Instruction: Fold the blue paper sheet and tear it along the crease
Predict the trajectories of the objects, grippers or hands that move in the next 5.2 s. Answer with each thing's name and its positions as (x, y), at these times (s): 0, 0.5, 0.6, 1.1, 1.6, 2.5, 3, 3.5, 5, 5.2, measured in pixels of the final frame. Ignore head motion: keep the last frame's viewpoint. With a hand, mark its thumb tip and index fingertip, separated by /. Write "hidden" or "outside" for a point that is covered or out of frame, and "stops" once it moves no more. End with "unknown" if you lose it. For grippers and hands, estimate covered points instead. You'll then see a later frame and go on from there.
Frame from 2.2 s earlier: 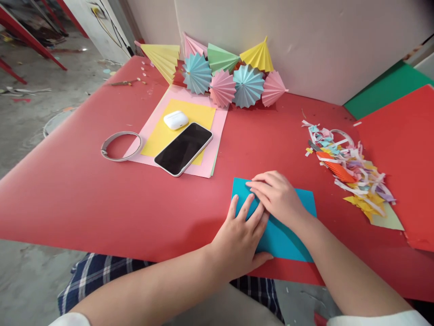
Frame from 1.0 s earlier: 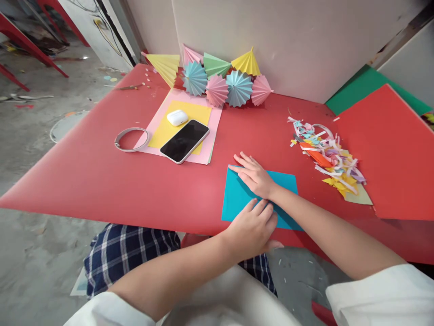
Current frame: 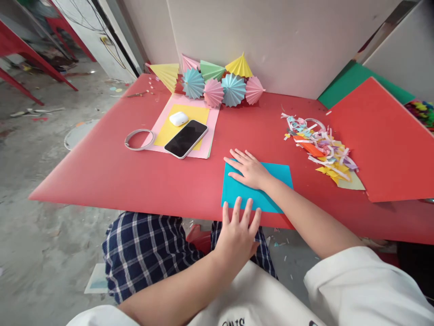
blue paper sheet: (258, 187) (259, 187) (258, 187) (259, 186) (259, 186) (260, 185) (260, 186) (258, 185) (258, 201) (262, 207)
left hand: (260, 241)/(260, 210) (227, 227)/(223, 209) (227, 222)/(216, 214) (257, 192)/(254, 183) (262, 203)/(251, 173) (253, 190)/(253, 172) (257, 192)/(253, 171) (261, 199)/(252, 171) (246, 231)/(255, 221) (249, 234)/(255, 229)

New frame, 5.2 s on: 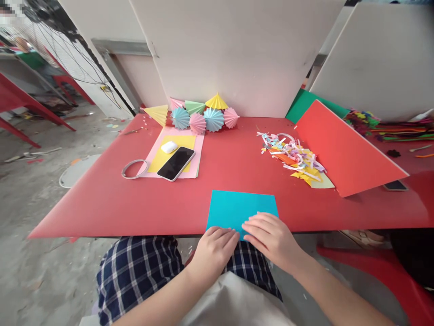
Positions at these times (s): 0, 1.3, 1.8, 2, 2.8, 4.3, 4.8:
blue paper sheet: (243, 214) (237, 203) (236, 201) (237, 199) (245, 197) (242, 205) (233, 206)
left hand: (235, 240)/(241, 235) (226, 203)/(236, 201) (217, 198)/(221, 197) (210, 197)/(213, 196) (213, 197)/(215, 186) (217, 197)/(221, 198) (202, 192)/(204, 192)
right hand: (248, 235)/(242, 226) (249, 200)/(242, 201) (259, 195)/(254, 198) (268, 193)/(263, 195) (271, 194)/(266, 195) (281, 191)/(275, 193) (293, 186)/(289, 179)

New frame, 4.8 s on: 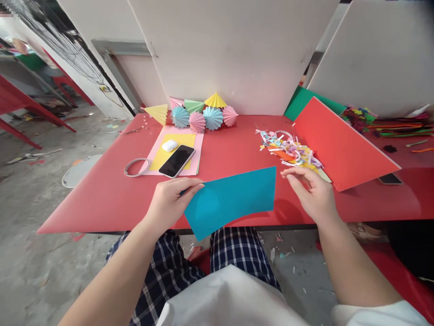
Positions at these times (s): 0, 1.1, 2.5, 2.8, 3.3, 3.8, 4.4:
blue paper sheet: (232, 198) (232, 207) (249, 213) (264, 203) (240, 183) (224, 193) (234, 175)
left hand: (202, 186)/(204, 186) (213, 193)/(216, 193) (231, 194)/(233, 196) (207, 188)/(210, 189) (224, 200)/(227, 202) (228, 191)/(223, 195) (192, 169)/(181, 181)
right hand: (289, 179)/(285, 173) (246, 185)/(241, 187) (247, 194)/(247, 197) (266, 187)/(263, 191) (263, 169)/(260, 163) (231, 200)/(231, 174) (274, 172)/(276, 164)

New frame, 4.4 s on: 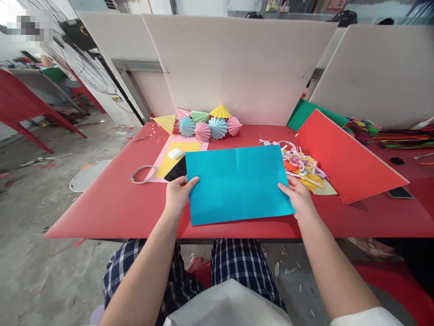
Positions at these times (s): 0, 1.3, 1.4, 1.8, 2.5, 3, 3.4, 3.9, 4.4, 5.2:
blue paper sheet: (239, 185) (238, 193) stops
left hand: (197, 177)/(186, 189) (228, 172)/(233, 165) (228, 172)/(233, 165) (229, 173)/(234, 165) (229, 173)/(234, 166) (229, 173)/(234, 165) (222, 169)/(226, 157) (190, 168)/(186, 156) (187, 175)/(173, 155) (190, 172)/(178, 161)
right hand: (278, 183)/(280, 174) (268, 171)/(270, 165) (267, 173)/(268, 166) (268, 175)/(267, 170) stops

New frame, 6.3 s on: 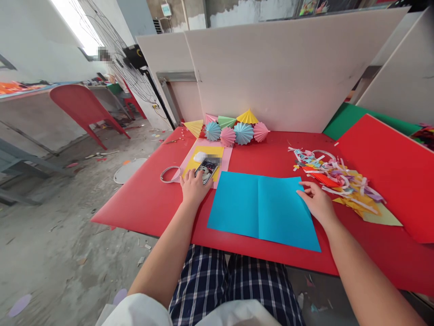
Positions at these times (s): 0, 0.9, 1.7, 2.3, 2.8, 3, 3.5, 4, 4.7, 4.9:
blue paper sheet: (258, 206) (261, 206) (259, 205) (260, 205) (261, 205) (266, 197) (265, 189) stops
left hand: (211, 179)/(205, 172) (258, 186)/(257, 176) unknown

